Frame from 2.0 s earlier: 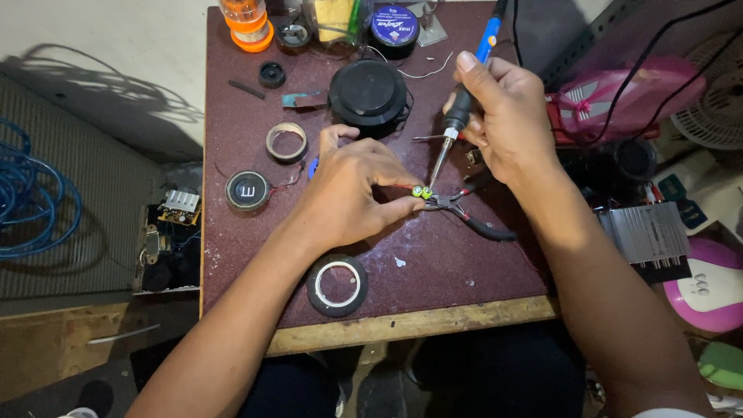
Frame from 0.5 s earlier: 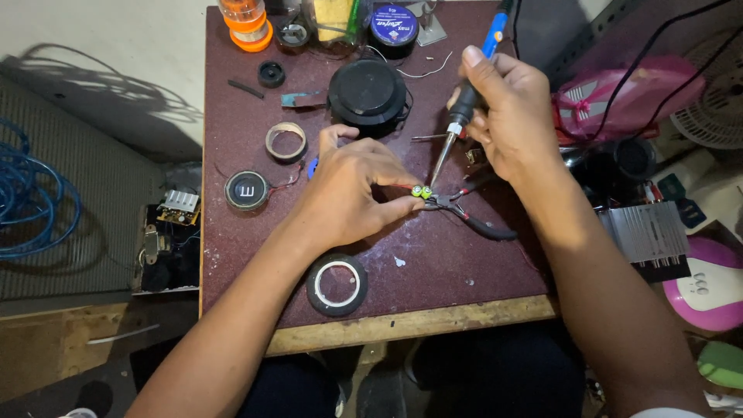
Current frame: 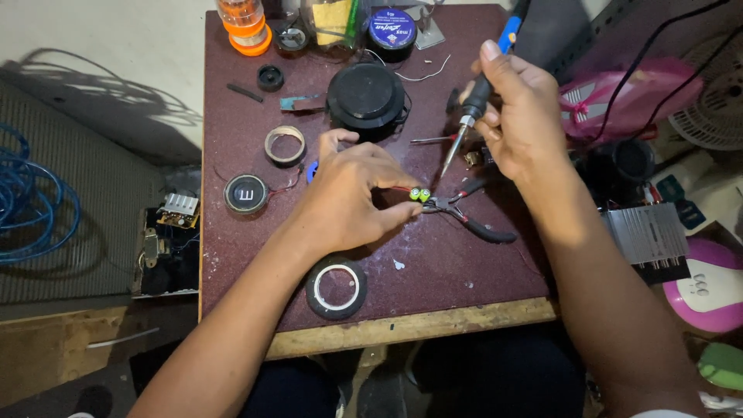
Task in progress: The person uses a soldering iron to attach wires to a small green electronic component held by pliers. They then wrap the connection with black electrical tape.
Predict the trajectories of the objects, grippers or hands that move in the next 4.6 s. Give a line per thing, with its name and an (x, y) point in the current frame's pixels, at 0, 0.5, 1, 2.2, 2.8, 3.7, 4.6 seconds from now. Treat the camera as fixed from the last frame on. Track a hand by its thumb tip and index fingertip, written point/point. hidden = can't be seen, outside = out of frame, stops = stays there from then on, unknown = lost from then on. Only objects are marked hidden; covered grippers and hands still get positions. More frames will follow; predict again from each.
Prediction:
blue and black soldering iron: (481, 91) (494, 85) (496, 86) (497, 87) (495, 89) (493, 89) (491, 36)
left hand: (419, 212)/(422, 191) (423, 210)/(424, 182) (431, 201)/(430, 184) (427, 197)/(430, 192) (428, 208)/(428, 176) (427, 220)/(423, 195) (418, 230)/(411, 203)
right hand: (486, 47)/(478, 73) (499, 46)/(488, 72) (498, 48)/(488, 73) (500, 50)/(490, 75) (500, 50)/(488, 76) (500, 50)/(486, 74) (512, 24)/(501, 37)

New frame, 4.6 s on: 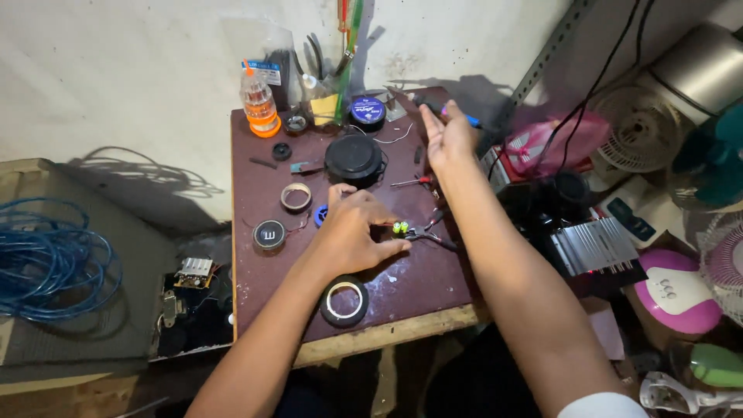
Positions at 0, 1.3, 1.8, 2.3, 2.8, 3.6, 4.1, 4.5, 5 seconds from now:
blue and black soldering iron: (439, 110) (427, 115) stops
green battery pack with wires: (401, 229) (400, 230) (400, 231) (385, 220) (417, 218) (425, 243) (425, 246) (427, 238) (425, 237)
left hand: (402, 246)/(395, 227) (400, 245)/(391, 234) (402, 246)/(392, 236) (392, 232)/(381, 222) (413, 224)/(419, 214) (425, 238)/(423, 234) (430, 240)/(425, 236) stops
right hand: (452, 102)/(448, 110) (446, 111)/(441, 118) (441, 205)/(446, 205) (454, 250)/(451, 240) (421, 226)/(425, 201) (424, 247)/(426, 234) (426, 251)/(430, 238) (427, 242)/(431, 228) (431, 237)/(431, 226)

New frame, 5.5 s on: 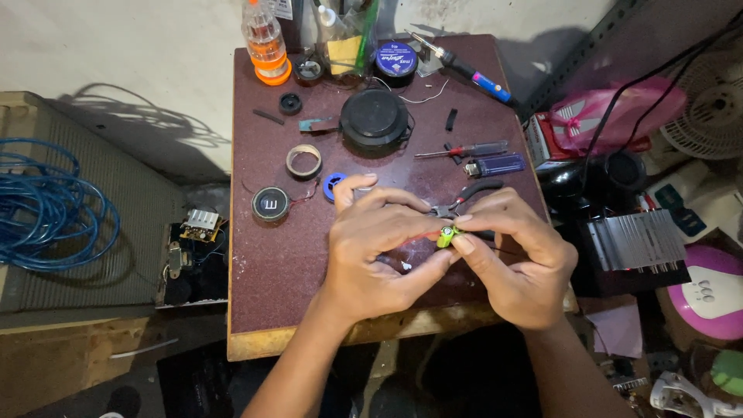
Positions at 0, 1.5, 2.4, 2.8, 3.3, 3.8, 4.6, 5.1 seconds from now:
green battery pack with wires: (447, 236) (451, 230) (451, 232) (443, 227) (442, 222) (439, 175) (321, 170) (337, 170)
left hand: (453, 247)/(450, 233) (430, 226)/(431, 217) (459, 246)/(452, 211) (447, 237)/(441, 202) (440, 232)/(444, 199) (419, 210)/(412, 189) (324, 177)/(327, 148) (338, 183)/(346, 158)
right hand: (458, 236)/(459, 225) (460, 228)/(463, 211) (458, 222)/(464, 192) (460, 233)/(456, 193) (441, 233)/(439, 219) (433, 202)/(448, 183) (512, 152)/(511, 142) (464, 112)/(463, 102)

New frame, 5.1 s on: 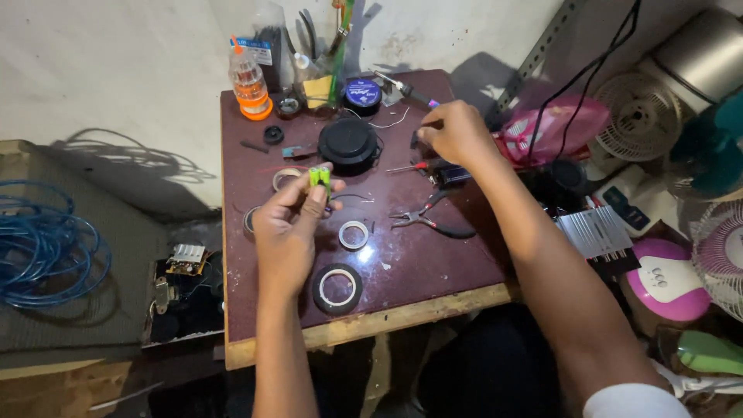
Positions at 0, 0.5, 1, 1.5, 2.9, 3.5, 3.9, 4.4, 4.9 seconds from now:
green battery pack with wires: (319, 178) (338, 184) (355, 190) (359, 193) (357, 197) (352, 200) (355, 198) (339, 187) (335, 206)
short strip of black tape: (414, 139) (413, 134) (380, 193) (376, 192) (366, 193) (364, 194) (364, 193) (373, 191) (368, 189)
left hand: (321, 187)/(326, 168) (338, 196)/(341, 177) (357, 197)/(357, 182) (365, 201)/(366, 185) (370, 205)/(365, 188) (364, 205)/(361, 190) (371, 208)/(365, 194) (348, 193)/(347, 181) (370, 203)/(364, 186)
right hand: (424, 130)/(422, 123) (418, 125)/(419, 120) (388, 187)/(390, 179) (384, 187)/(388, 181) (372, 189)/(379, 182) (378, 186)/(373, 183) (377, 186)/(372, 184) (386, 182)/(386, 181) (377, 188)/(387, 180)

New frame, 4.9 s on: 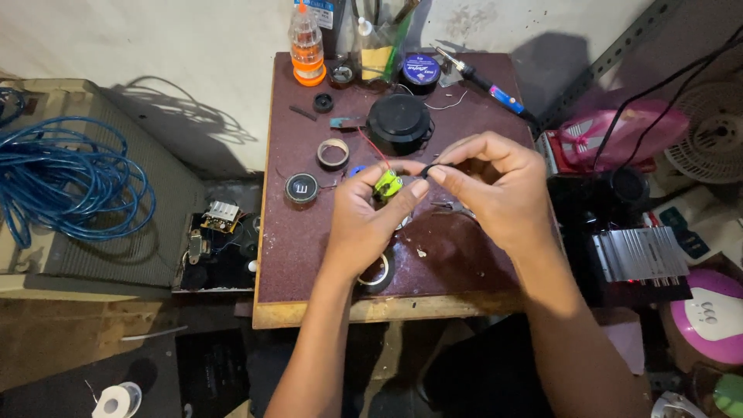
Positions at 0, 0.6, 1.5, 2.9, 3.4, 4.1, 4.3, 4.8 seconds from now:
green battery pack with wires: (387, 185) (382, 191) (391, 183) (386, 183) (407, 173) stops
left hand: (425, 187)/(420, 168) (424, 184)/(420, 178) (417, 182)/(418, 183) (421, 186)/(419, 167) (409, 190)/(410, 130) (415, 190)/(422, 137) (413, 187)/(417, 139) (414, 184)/(416, 139)
right hand: (433, 172)/(445, 165) (433, 171)/(439, 164) (430, 165)/(437, 169) (442, 165)/(452, 155) (431, 174)/(439, 166) (428, 166)/(435, 163) (435, 167)/(436, 162) (429, 169)/(429, 165)

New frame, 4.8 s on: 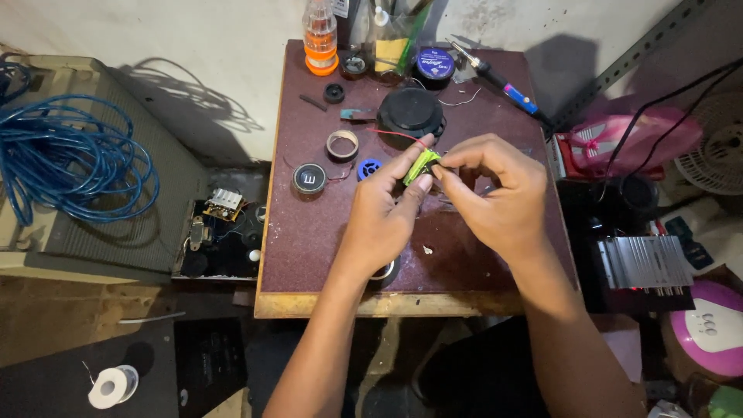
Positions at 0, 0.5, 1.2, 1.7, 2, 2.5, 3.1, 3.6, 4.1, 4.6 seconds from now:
green battery pack with wires: (420, 166) (417, 168) (415, 169) (424, 172) (424, 168) (410, 169) (435, 200) (409, 190) (412, 192) (388, 179)
short strip of black tape: (432, 165) (430, 167) (432, 165) (445, 166) (448, 170) (520, 174) (479, 175) (451, 171) (447, 161) (437, 166)
left hand: (427, 179)/(433, 133) (425, 172)/(430, 138) (424, 175)/(426, 132) (434, 174)/(440, 147) (429, 173)/(432, 139) (434, 173)/(436, 140) (479, 196)/(470, 183) (451, 178)/(446, 171) (445, 183)/(447, 169) (429, 167)/(427, 168)
right hand: (443, 165)/(444, 160) (441, 164)/(440, 162) (442, 165)/(440, 161) (456, 153)/(456, 154) (464, 157)/(462, 160) (520, 155)/(510, 159) (479, 157)/(477, 161) (478, 146)/(480, 135) (457, 165)/(456, 162) (457, 165)/(447, 165)

